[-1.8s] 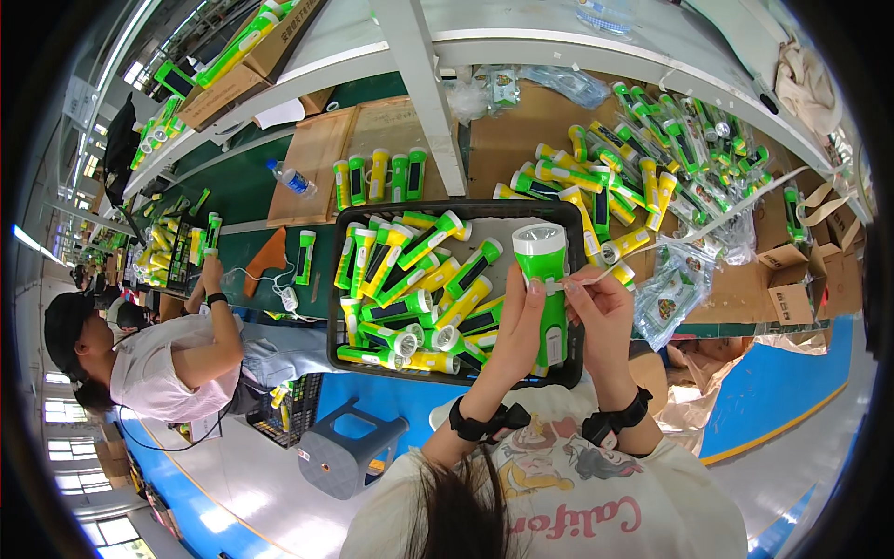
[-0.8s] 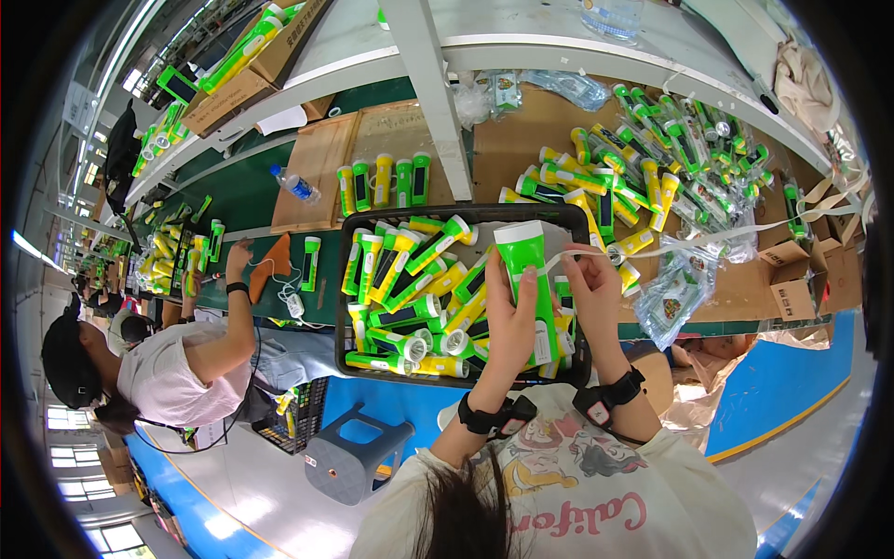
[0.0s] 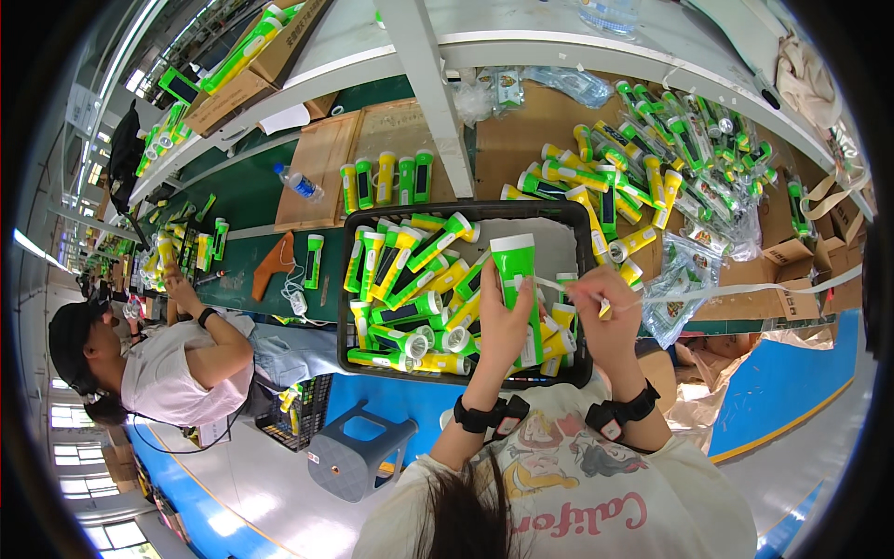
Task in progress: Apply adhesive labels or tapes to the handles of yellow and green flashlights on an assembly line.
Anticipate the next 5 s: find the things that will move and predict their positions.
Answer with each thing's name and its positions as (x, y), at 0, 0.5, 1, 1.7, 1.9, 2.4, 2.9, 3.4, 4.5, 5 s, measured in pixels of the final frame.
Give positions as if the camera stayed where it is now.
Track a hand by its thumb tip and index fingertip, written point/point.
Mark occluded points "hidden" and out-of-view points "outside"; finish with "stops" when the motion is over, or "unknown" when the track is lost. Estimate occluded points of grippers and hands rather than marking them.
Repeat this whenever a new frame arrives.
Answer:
white label backing strip: (691, 293) (717, 339) (756, 261) (761, 149) (754, 206) (716, 301) (709, 311) (709, 353) (705, 278) (721, 279)
green flashlight: (520, 296) (547, 284) (640, 233) hidden hidden hidden hidden hidden hidden hidden
yellow and green flashlight: (471, 281) (471, 281) (471, 281) (488, 262) (517, 261) (563, 291) (551, 310) (559, 315) (553, 317) (572, 300)
left hand: (531, 281)/(513, 258) (554, 262)/(546, 258) (580, 257)/(565, 241) (493, 276)/(481, 262) (508, 260)/(509, 252) (560, 267)/(573, 271) (531, 297)/(550, 278) (547, 303)/(561, 285) (552, 297)/(562, 289) (584, 281)/(578, 275)
right hand: (571, 291)/(572, 286) (593, 340)/(609, 313) (649, 262)/(690, 228) (670, 167)/(685, 140) (670, 180)/(674, 171) (623, 257)/(628, 254) (580, 304)/(589, 301) (587, 306)/(597, 305) (592, 296)/(588, 293) (606, 314)/(607, 302)

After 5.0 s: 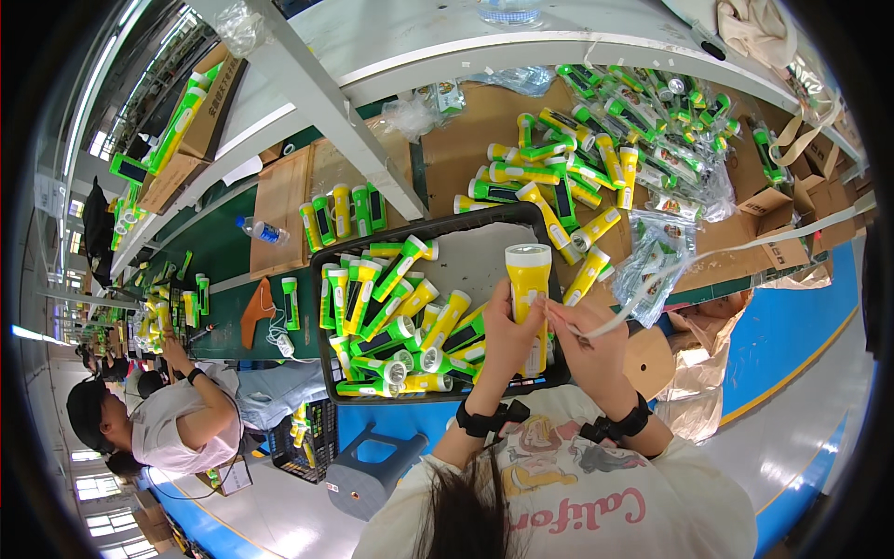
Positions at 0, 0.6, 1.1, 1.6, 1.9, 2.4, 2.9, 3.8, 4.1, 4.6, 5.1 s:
white label backing strip: (677, 266) (711, 269) (727, 137) (645, 58) (682, 259) (674, 321) (653, 261) (616, 253) (621, 254) (635, 276) (649, 311)
yellow and green flashlight: (531, 307) (554, 265) (611, 165) (592, 192) stops
yellow and green flashlight: (446, 321) (446, 321) (448, 322) (453, 299) (481, 280) (494, 318) (473, 312) (446, 333) (443, 327) (463, 338) (478, 326)
left hand: (535, 290)/(529, 284) (541, 244)/(559, 241) (458, 334)/(439, 324) (452, 286)/(449, 291) (471, 267)/(488, 264) (494, 303)/(500, 286) (480, 297)/(471, 287) (445, 306)/(450, 302) (437, 304)/(451, 296) (459, 308)/(473, 297) (484, 302)/(478, 281)
right hand: (557, 324)/(554, 312) (578, 285)/(606, 237) (625, 178)/(651, 143) (608, 142)/(608, 135) (562, 243)/(551, 238) (526, 305)/(519, 297) (506, 291)/(501, 274) (491, 291)/(496, 291) (491, 287)/(497, 292) (508, 301)/(512, 309) (530, 293)/(533, 300)

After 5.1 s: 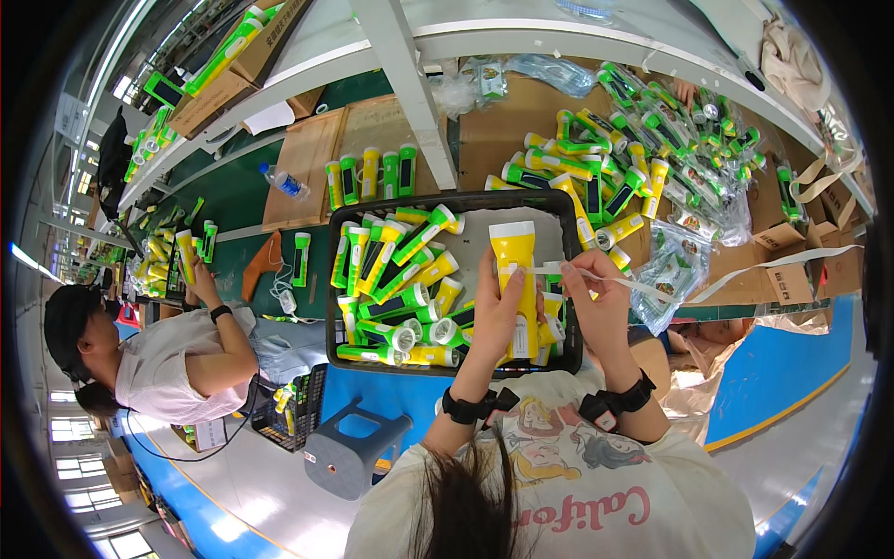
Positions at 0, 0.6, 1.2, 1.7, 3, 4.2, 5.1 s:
white label backing strip: (677, 299) (684, 293) (675, 319) (719, 260) (692, 288) (686, 276) (705, 350)
yellow and green flashlight: (517, 288) (539, 282) (518, 277) (555, 262) hidden hidden hidden
yellow and green flashlight: hidden hidden hidden hidden (513, 265) (532, 305) (521, 284)
left hand: (520, 269)/(514, 249) (546, 269)/(520, 237) (530, 252)/(527, 254) (542, 255)/(546, 248) (503, 249)/(526, 250) (510, 288)/(530, 274) (529, 262)/(520, 258)
right hand: (568, 266)/(569, 274) (579, 292)/(585, 294) (577, 310)/(605, 268) (581, 289)/(605, 262) (614, 231)/(612, 231) (561, 275)/(568, 283) (546, 330)/(561, 328)

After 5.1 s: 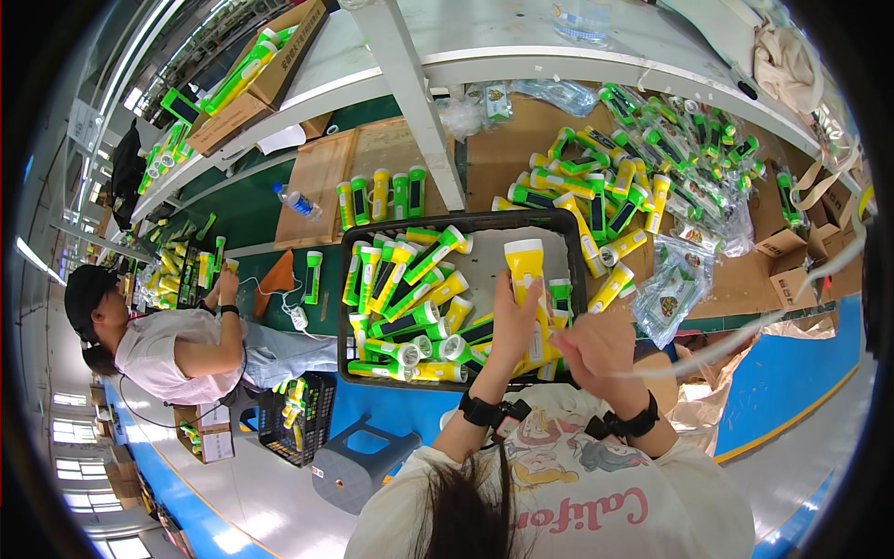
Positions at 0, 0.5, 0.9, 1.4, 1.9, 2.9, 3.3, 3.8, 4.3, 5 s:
white label backing strip: (705, 358) (692, 260) (733, 241) (749, 160) (747, 240) (684, 304) (691, 297) (716, 300) (730, 292) (777, 208)
yellow and green flashlight: (529, 300) (542, 286) (598, 233) hidden hidden hidden hidden hidden hidden hidden
yellow and green flashlight: hidden (486, 326) (486, 326) (490, 329) (493, 279) (517, 344) (516, 346) (535, 325) (563, 256) (654, 158)
yellow and green flashlight: hidden hidden (510, 299) (510, 299) (510, 299) (510, 299) (510, 299) (510, 299) (510, 299) (491, 333)
left hand: (537, 280)/(528, 276) (546, 256)/(550, 266) (563, 250)/(563, 247) (501, 351)/(486, 331) (496, 289)/(489, 291) (479, 313)/(517, 297) (496, 316)/(521, 302) (542, 314)/(530, 285) (570, 258)/(560, 253) (542, 312)/(530, 296)
right hand: (553, 343)/(567, 341) (567, 305)/(596, 278) (615, 255)/(649, 226) (659, 153)/(678, 137) (657, 212)/(656, 218) (568, 322)/(574, 322) (569, 319)/(574, 320) (586, 317)/(586, 323) (583, 314)/(614, 276) (664, 202)/(685, 186)

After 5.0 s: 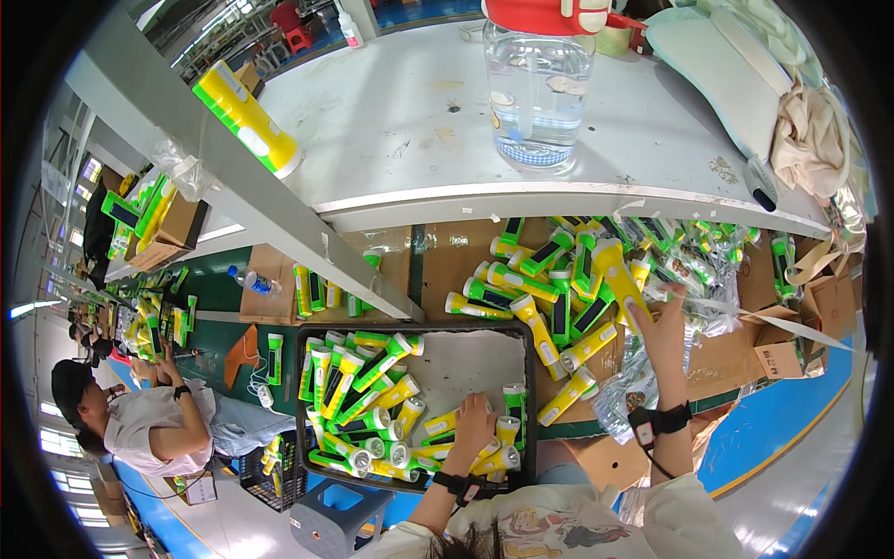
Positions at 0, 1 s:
white label backing strip: (768, 320) (679, 421)
yellow and green flashlight: (623, 286) (573, 250)
yellow and green flashlight: (450, 419) (476, 413)
left hand: (496, 410)/(485, 393) (452, 396)/(472, 394)
right hand: (634, 309)/(662, 289) (561, 396)/(559, 396)

